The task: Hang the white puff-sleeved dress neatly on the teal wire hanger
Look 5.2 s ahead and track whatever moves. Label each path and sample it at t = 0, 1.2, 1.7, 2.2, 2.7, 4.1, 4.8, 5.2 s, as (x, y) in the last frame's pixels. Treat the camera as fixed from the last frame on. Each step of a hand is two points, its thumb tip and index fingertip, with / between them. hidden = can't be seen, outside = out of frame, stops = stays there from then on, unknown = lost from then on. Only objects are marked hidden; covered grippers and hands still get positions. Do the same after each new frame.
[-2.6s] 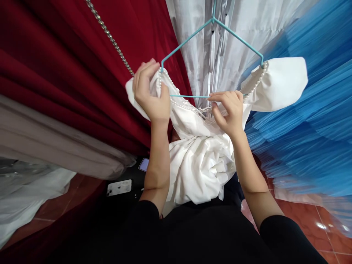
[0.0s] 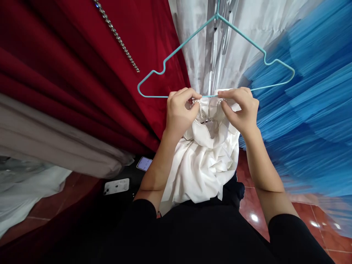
white puff-sleeved dress: (206, 150) (199, 147) (202, 146) (206, 142) (204, 142) (201, 146) (204, 147) (203, 148)
teal wire hanger: (216, 60) (221, 59) (221, 59) (216, 59) (215, 59) (211, 58) (207, 60) (211, 58)
left hand: (195, 101)/(199, 100) (180, 54)/(175, 53) (204, 95)/(214, 99) (199, 101)/(210, 103) (198, 100)/(208, 102) (179, 108)/(183, 109) (189, 98)/(197, 97) (191, 99)/(199, 97)
right hand: (222, 101)/(216, 98) (227, 106)/(219, 106) (241, 108)/(239, 108) (313, 66)/(337, 58) (238, 81)/(236, 80) (210, 102)/(201, 94) (266, 68)/(258, 67) (276, 89)/(277, 90)

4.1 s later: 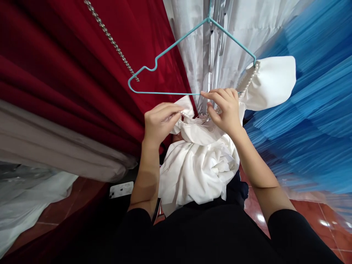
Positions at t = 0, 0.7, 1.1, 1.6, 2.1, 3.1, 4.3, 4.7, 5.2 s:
teal wire hanger: (208, 60) (204, 62) (208, 60) (209, 62) (214, 61) (215, 60) (208, 62) stops
left hand: (179, 110)/(183, 111) (188, 100)/(196, 99) (190, 101)/(198, 99) (193, 102)/(201, 99) (174, 124)/(176, 124) (183, 76)/(188, 74) (200, 101)/(211, 103) stops
right hand: (209, 103)/(200, 95) (263, 67)/(255, 66) (275, 87)/(276, 87) (216, 103)/(214, 104) (219, 99)/(218, 99) (219, 101)/(218, 101) (260, 72)/(256, 67) (261, 67)/(265, 73) (207, 105)/(202, 96)

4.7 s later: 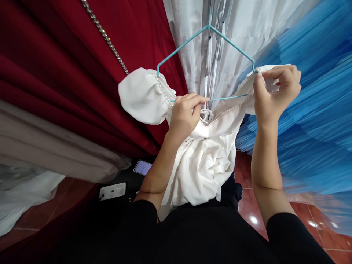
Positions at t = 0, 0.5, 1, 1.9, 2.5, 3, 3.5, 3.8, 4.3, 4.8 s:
white puff-sleeved dress: (203, 145) (203, 147) (197, 145) (197, 150) (201, 151) (200, 150) (200, 152) (201, 153) (197, 154) (193, 149)
left hand: (197, 103)/(209, 104) (198, 103)/(207, 106) (163, 82)/(156, 70) (179, 114)/(181, 116) (189, 102)/(192, 101) (185, 101)/(188, 101) (187, 103)/(192, 102) (190, 102)/(194, 102) (177, 122)/(175, 120) (127, 75)/(125, 87)
right hand: (255, 74)/(259, 80) (204, 106)/(199, 98) (205, 106)/(199, 100) (205, 107)/(196, 100) (225, 89)/(225, 81) (261, 70)/(260, 68) (247, 112)/(246, 111) (224, 105)/(218, 103) (217, 104)/(215, 101) (220, 104)/(217, 102)

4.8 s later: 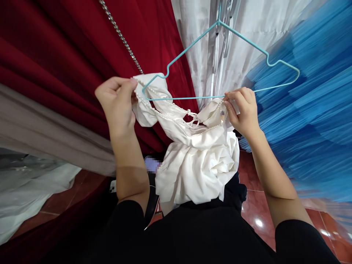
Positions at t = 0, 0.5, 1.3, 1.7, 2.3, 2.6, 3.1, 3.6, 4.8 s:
white puff-sleeved dress: (198, 148) (202, 149) (206, 146) (206, 145) (210, 148) (205, 146) (202, 143) (202, 145) (206, 148)
teal wire hanger: (219, 63) (220, 62) (216, 64) (215, 64) (218, 61) (218, 62) (219, 62) (217, 62) (209, 63)
left hand: (136, 75)/(135, 86) (202, 80)/(199, 83) (204, 101)/(216, 102) (202, 102)/(215, 102) (207, 141)/(226, 118) (214, 114)/(221, 87) (164, 77)/(165, 65) (151, 99)/(151, 97) (197, 99)/(202, 98)
right hand: (226, 103)/(223, 101) (223, 102)/(221, 101) (297, 91)/(291, 94) (281, 52)/(277, 62) (217, 99)/(211, 96) (217, 99)/(211, 99) (216, 102)/(210, 98) (215, 103)/(209, 98) (259, 78)/(260, 73)

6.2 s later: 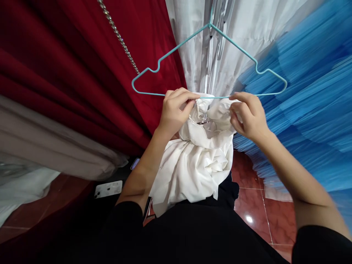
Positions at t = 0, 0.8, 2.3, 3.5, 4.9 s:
white puff-sleeved dress: (199, 150) (196, 148) (204, 143) (202, 145) (199, 147)
left hand: (192, 100)/(198, 100) (126, 96)/(128, 101) (198, 101)/(207, 104) (198, 102)/(205, 104) (189, 107)/(191, 108)
right hand: (231, 113)/(226, 111) (216, 101)/(212, 101) (302, 71)/(310, 73) (206, 108)/(203, 101) (210, 100)/(203, 98)

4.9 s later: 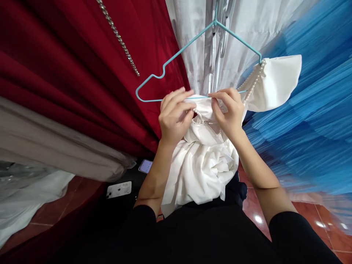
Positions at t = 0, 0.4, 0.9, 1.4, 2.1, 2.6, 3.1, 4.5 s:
left hand: (193, 108)/(195, 109) (189, 103)/(196, 101) (189, 103)/(199, 102) (187, 103)/(196, 103) (192, 103)/(199, 101) (147, 103)/(141, 106) (163, 61)/(154, 68) (200, 104)/(215, 102)
right hand: (214, 99)/(207, 98) (249, 76)/(252, 65) (282, 61)/(287, 54) (287, 64)/(288, 57) (224, 101)/(219, 99) (221, 105)/(220, 104) (222, 108)/(220, 107) (274, 63)/(282, 60)

